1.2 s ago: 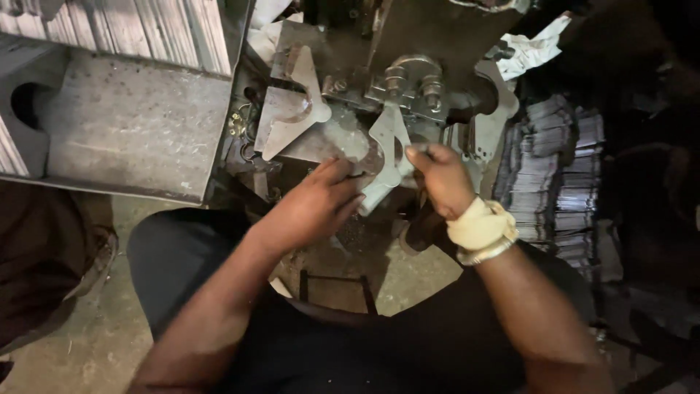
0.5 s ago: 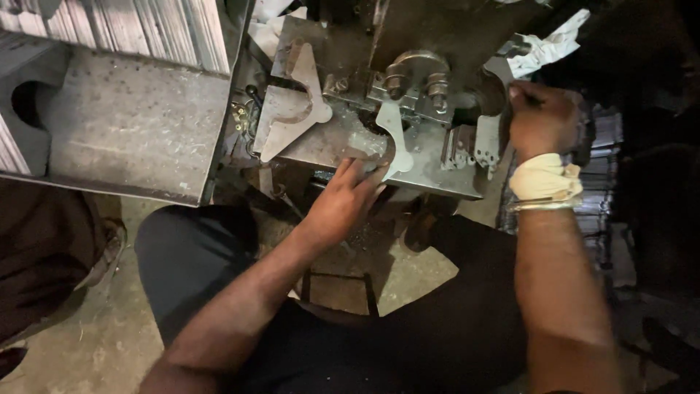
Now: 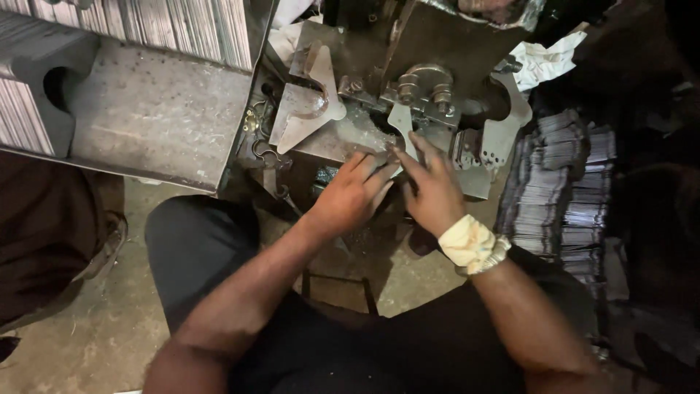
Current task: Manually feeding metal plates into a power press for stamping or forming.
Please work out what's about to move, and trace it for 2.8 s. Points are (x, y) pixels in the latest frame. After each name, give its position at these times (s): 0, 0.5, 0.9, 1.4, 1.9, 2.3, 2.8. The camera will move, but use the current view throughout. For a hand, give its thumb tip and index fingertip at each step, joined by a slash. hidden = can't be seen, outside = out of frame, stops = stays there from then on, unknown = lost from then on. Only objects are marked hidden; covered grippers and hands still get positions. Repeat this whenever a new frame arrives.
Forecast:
curved flat metal plate: (408, 144) (412, 171) (407, 156) (408, 148) (527, 125) (515, 112) (515, 112)
curved flat metal plate: (331, 107) (325, 104) (331, 99) (395, 161) (409, 153) (412, 154) (406, 145)
left hand: (387, 191)/(397, 162) (318, 141)/(314, 111) (303, 140)/(315, 104) (355, 191)/(369, 166) (380, 193)/(393, 159) (383, 193)/(396, 161) (386, 199)/(396, 170)
right hand: (410, 179)/(401, 148) (415, 155)/(407, 160) (413, 131)/(404, 139) (416, 143)/(411, 146) (542, 120)/(543, 119) (524, 111)/(532, 102) (405, 186)/(398, 164)

